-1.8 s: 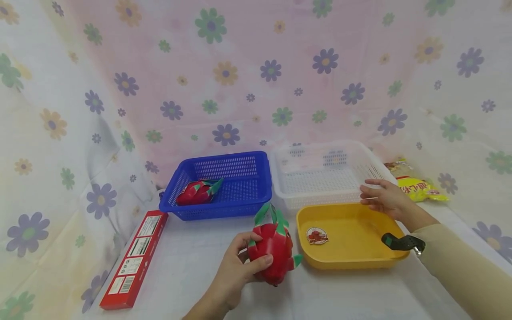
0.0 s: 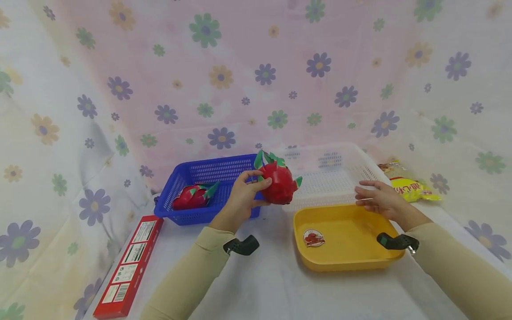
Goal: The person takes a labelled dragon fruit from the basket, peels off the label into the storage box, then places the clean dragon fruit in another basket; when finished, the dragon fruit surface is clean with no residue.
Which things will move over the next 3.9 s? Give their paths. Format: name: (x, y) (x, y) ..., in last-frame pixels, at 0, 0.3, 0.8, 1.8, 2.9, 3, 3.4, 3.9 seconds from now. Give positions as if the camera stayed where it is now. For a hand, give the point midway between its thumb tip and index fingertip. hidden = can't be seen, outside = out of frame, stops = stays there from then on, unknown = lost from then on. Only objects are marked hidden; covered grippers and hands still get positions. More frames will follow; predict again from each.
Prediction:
red dragon fruit: (278, 182) (282, 174) (290, 166) (308, 158) (328, 160) (330, 161) (332, 164) (335, 166)
left hand: (271, 176) (275, 167) (284, 158) (306, 151) (327, 151) (329, 152) (332, 156) (336, 158)

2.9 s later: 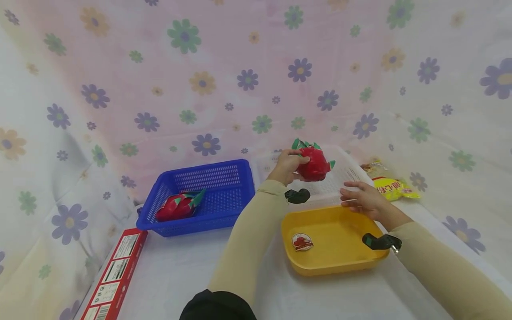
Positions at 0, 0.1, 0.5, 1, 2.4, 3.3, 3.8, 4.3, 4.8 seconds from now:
red dragon fruit: (313, 164) (315, 164) (318, 167) (321, 169) (327, 182) stops
left hand: (311, 155) (313, 155) (316, 159) (320, 161) (318, 161) (299, 170) (277, 202) (244, 220) (200, 221)

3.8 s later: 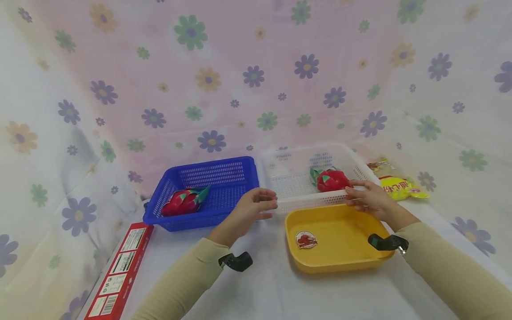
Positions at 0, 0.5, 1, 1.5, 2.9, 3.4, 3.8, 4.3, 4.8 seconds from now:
left hand: (281, 199) (248, 217) (204, 216) (186, 213) (168, 212) (163, 196) (172, 188) (176, 190) (181, 193)
right hand: (355, 185) (354, 185) (352, 185) (351, 186) (252, 203) (244, 203) stops

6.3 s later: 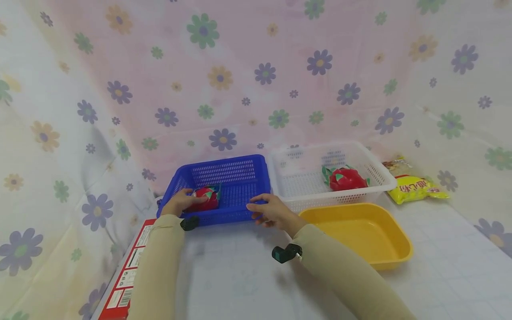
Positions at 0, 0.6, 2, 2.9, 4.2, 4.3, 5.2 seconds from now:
red dragon fruit: (202, 198) (205, 198) (213, 197) (208, 187) (209, 214) (208, 218) (220, 262)
round red and white label: hidden hidden (209, 191) (203, 181) (197, 213) (195, 218) (207, 266)
left hand: (202, 194) (209, 192) (217, 193) (211, 180) (207, 208) (206, 213) (220, 257)

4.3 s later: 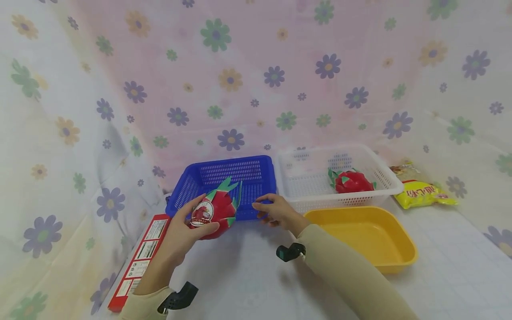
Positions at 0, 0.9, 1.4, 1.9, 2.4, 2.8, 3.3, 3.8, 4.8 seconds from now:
red dragon fruit: (214, 213) (225, 257) (233, 259) (236, 258) (242, 256) (247, 255) (257, 258) (258, 256) (256, 244)
round red and white label: (202, 213) (212, 260) (223, 264) (227, 264) (235, 261) (241, 259) (265, 260) (267, 257) (263, 242)
left hand: (213, 209) (225, 252) (236, 256) (240, 256) (247, 255) (251, 253) (259, 259) (266, 257) (261, 243)

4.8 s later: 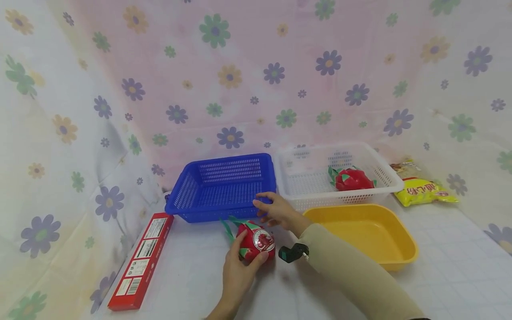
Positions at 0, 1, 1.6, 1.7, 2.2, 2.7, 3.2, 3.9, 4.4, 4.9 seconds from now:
right hand: (260, 199) (256, 224) (258, 229) (258, 229) (261, 234) (265, 232) stops

